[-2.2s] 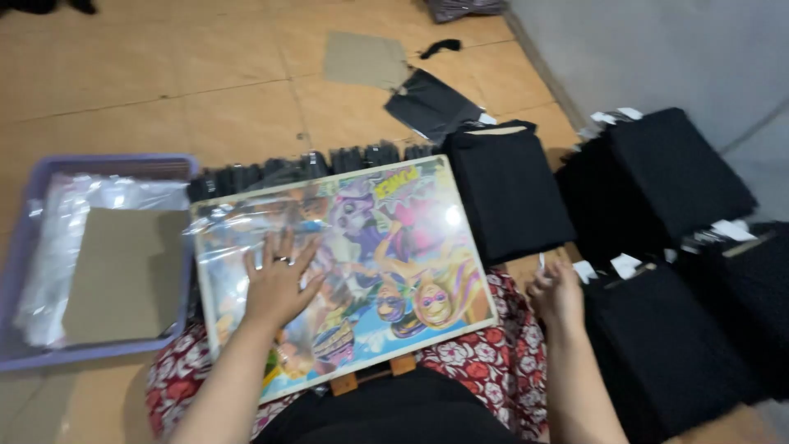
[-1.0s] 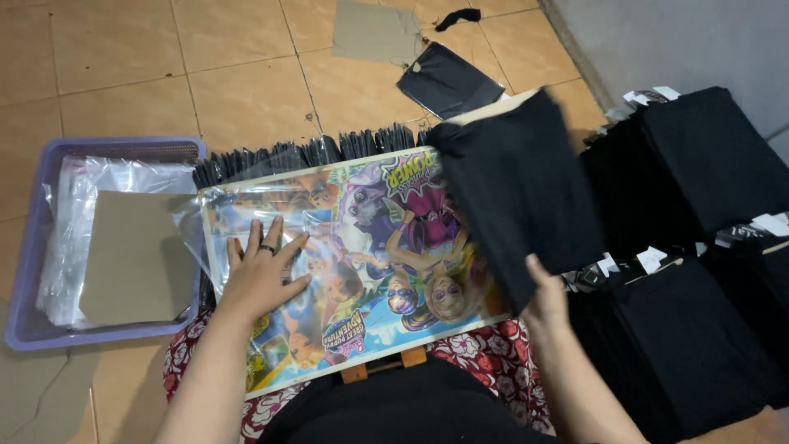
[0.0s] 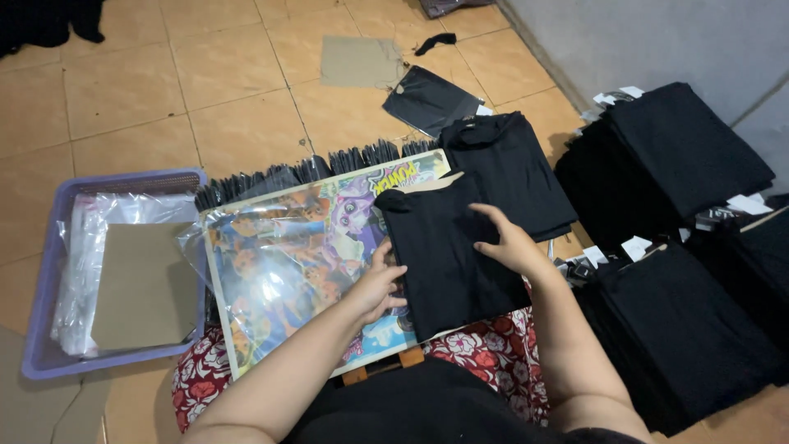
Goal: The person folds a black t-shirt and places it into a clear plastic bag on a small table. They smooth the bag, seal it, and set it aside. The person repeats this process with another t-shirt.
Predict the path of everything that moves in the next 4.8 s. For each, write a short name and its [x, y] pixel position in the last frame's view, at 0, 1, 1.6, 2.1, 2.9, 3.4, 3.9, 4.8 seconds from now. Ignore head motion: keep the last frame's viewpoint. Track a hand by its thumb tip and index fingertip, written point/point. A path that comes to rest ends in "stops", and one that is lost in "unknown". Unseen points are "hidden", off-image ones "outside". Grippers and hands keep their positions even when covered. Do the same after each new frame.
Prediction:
folded black t-shirt with cardboard insert: [454, 255] [450, 265] [436, 299] [453, 271] [424, 283] [425, 279] [449, 259] [465, 259]
clear plastic bag: [259, 239] [259, 239] [259, 239] [259, 239] [259, 239] [259, 239] [259, 239] [285, 248]
left hand: [409, 264]/[391, 239] [391, 228]/[382, 202] [390, 252]/[393, 251] [342, 238]/[344, 200] [355, 247]/[385, 223] [370, 250]/[378, 215] [308, 269]/[308, 237] [342, 263]/[341, 262]
right hand: [474, 246]/[470, 201] [463, 256]/[458, 254] [447, 289]/[448, 296] [467, 270]/[454, 265] [443, 283]/[430, 276] [437, 277]/[432, 279] [451, 245]/[450, 244] [460, 249]/[456, 231]

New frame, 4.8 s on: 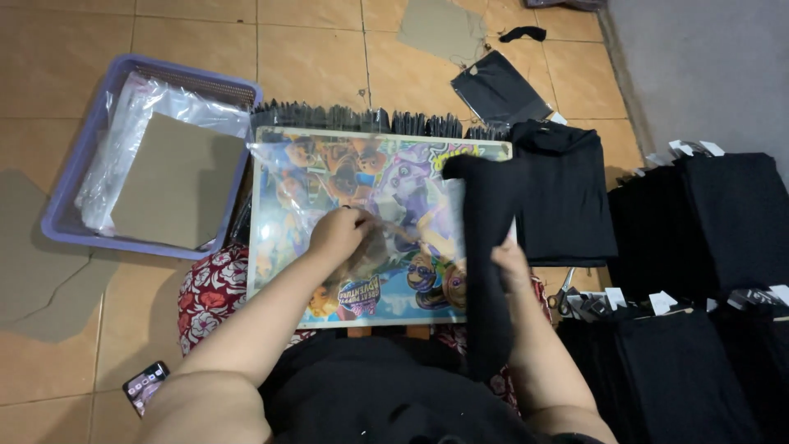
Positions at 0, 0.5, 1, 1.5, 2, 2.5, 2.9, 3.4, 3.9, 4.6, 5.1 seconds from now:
folded black t-shirt with cardboard insert: [489, 259] [441, 288] [444, 268] [429, 239] [425, 232] [429, 230] [426, 236] [409, 234] [418, 230] [413, 226] [412, 221]
clear plastic bag: [327, 191] [336, 185] [359, 185] [393, 183] [406, 173] [403, 192] [400, 193] [395, 179] [403, 175] [397, 168] [394, 166]
left hand: [376, 224]/[374, 223] [388, 212]/[391, 212] [407, 221]/[405, 219] [443, 252]/[447, 236] [414, 249]/[396, 202] [381, 266]/[394, 214] [396, 275]/[376, 226] [391, 244]/[366, 220] [377, 241]/[362, 212] [363, 226]/[351, 221] [360, 222]/[347, 217]
right hand: [489, 248]/[489, 229] [437, 271]/[430, 271] [433, 251]/[428, 249] [431, 224]/[428, 219] [428, 211]/[430, 208] [438, 215]/[446, 206] [433, 225]/[434, 214] [421, 226]/[421, 183] [418, 243]/[415, 222] [404, 219]/[394, 206] [395, 220]/[399, 187]

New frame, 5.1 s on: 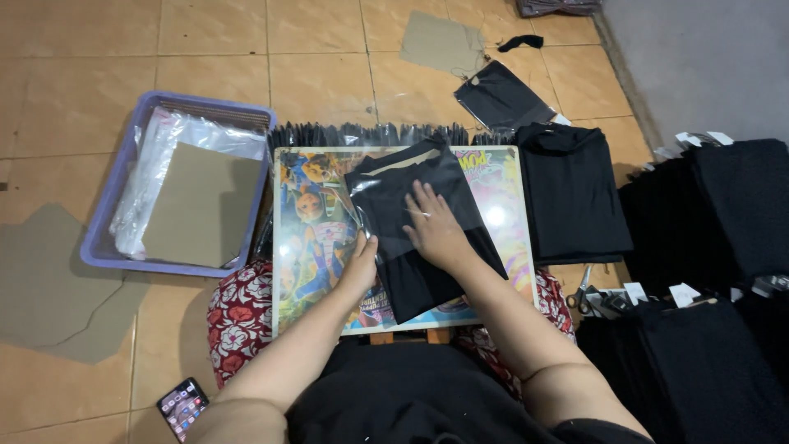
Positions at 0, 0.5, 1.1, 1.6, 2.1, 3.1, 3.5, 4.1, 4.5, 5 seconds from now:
folded black t-shirt with cardboard insert: [422, 228] [422, 224] [423, 221] [422, 220] [424, 217] [422, 217] [412, 224] [408, 226] [407, 237] [403, 244]
clear plastic bag: [401, 176] [403, 172] [400, 170] [402, 171] [399, 173] [403, 173] [407, 173] [405, 177] [406, 187] [403, 229]
left hand: [372, 232]/[359, 229] [372, 231]/[361, 225] [380, 241]/[366, 230] [385, 213]/[370, 178] [388, 215]/[369, 178] [361, 243]/[359, 238] [345, 250]/[338, 235] [347, 263]/[344, 245] [345, 280]/[346, 267] [339, 306]/[351, 296]
right hand: [406, 229]/[407, 196] [363, 226]/[353, 198] [361, 217]/[354, 189] [390, 219]/[393, 180] [395, 207]/[411, 168] [487, 225]/[492, 209] [477, 240]/[468, 241] [474, 243]/[465, 249] [469, 269]/[465, 270] [469, 296]/[468, 299]

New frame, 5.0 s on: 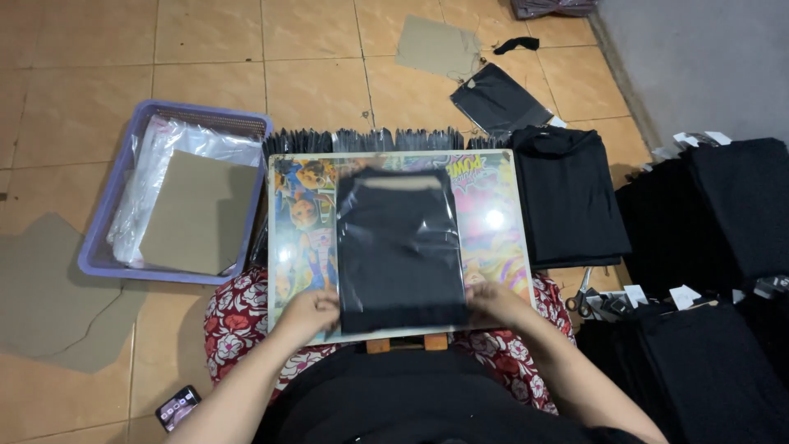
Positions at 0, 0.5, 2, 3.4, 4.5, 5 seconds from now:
folded black t-shirt with cardboard insert: [399, 250] [391, 243] [384, 201] [397, 234] [399, 237] [398, 228]
clear plastic bag: [399, 234] [391, 243] [387, 211] [400, 239] [402, 242] [401, 233]
left hand: [335, 314]/[347, 303] [339, 335]/[343, 333] [360, 302]/[344, 248] [353, 216]/[329, 180] [366, 210]/[344, 172] [350, 219]/[322, 177]
right hand: [466, 301]/[465, 304] [459, 316]/[463, 321] [462, 274]/[457, 268] [364, 217]/[356, 179] [370, 211]/[377, 173] [365, 206]/[356, 169]

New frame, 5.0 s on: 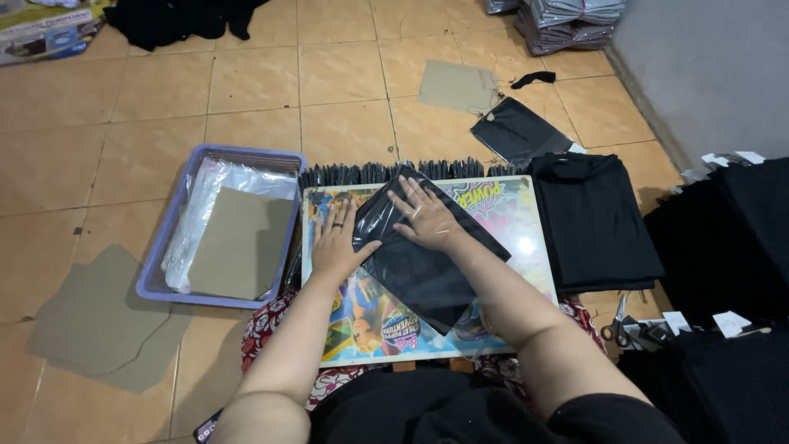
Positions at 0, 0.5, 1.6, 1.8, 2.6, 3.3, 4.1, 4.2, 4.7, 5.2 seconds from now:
clear plastic bag: [429, 254] [430, 249] [431, 252] [428, 252] [426, 245] [421, 247] [428, 238] [429, 238] [426, 242] [424, 242]
left hand: [380, 240]/[355, 202] [381, 239]/[349, 199] [393, 236]/[377, 190] [376, 213]/[352, 180] [400, 229]/[389, 196] [403, 238]/[380, 195] [371, 214]/[351, 182] [373, 214]/[353, 183] [361, 213]/[345, 184] [358, 211]/[345, 183]
right hand: [394, 229]/[386, 194] [385, 254]/[376, 215] [484, 305]/[471, 277] [446, 280]/[433, 249] [382, 231]/[377, 197] [389, 226]/[388, 181] [396, 218]/[388, 184] [397, 222]/[386, 196] [376, 238]/[372, 203] [369, 256]/[361, 219]

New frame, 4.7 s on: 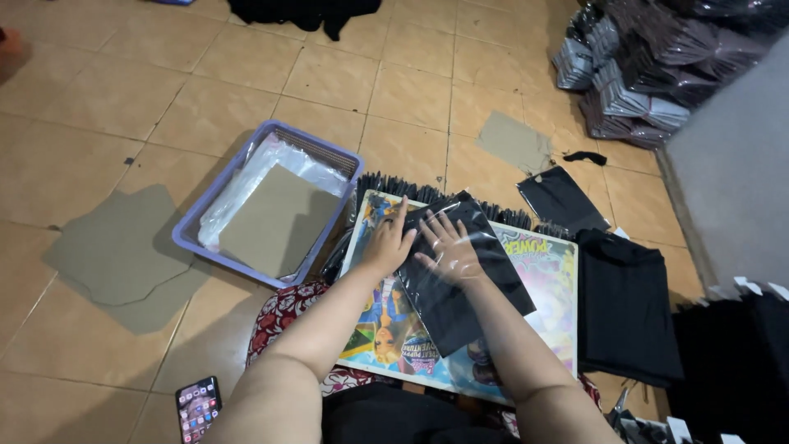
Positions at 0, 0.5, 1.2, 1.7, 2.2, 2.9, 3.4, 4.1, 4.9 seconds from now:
folded black t-shirt with cardboard insert: [461, 271] [459, 271] [456, 274] [460, 276] [468, 283] [459, 278] [462, 279] [475, 284] [462, 274]
clear plastic bag: [464, 276] [461, 276] [457, 284] [462, 281] [471, 288] [461, 284] [463, 285] [477, 290] [460, 282]
left hand: [412, 231]/[405, 199] [410, 228]/[405, 198] [443, 267]/[434, 223] [440, 211]/[428, 192] [446, 210]/[445, 211] [455, 243]/[465, 219] [462, 261]/[465, 225] [462, 305]/[463, 257] [403, 328]/[392, 329]
right hand: [415, 258]/[420, 224] [404, 273]/[405, 236] [464, 308]/[477, 265] [466, 318]/[466, 285] [437, 252]/[444, 218] [438, 263]/[448, 230] [450, 280]/[462, 237] [554, 327]/[555, 309] [498, 364]/[499, 371]

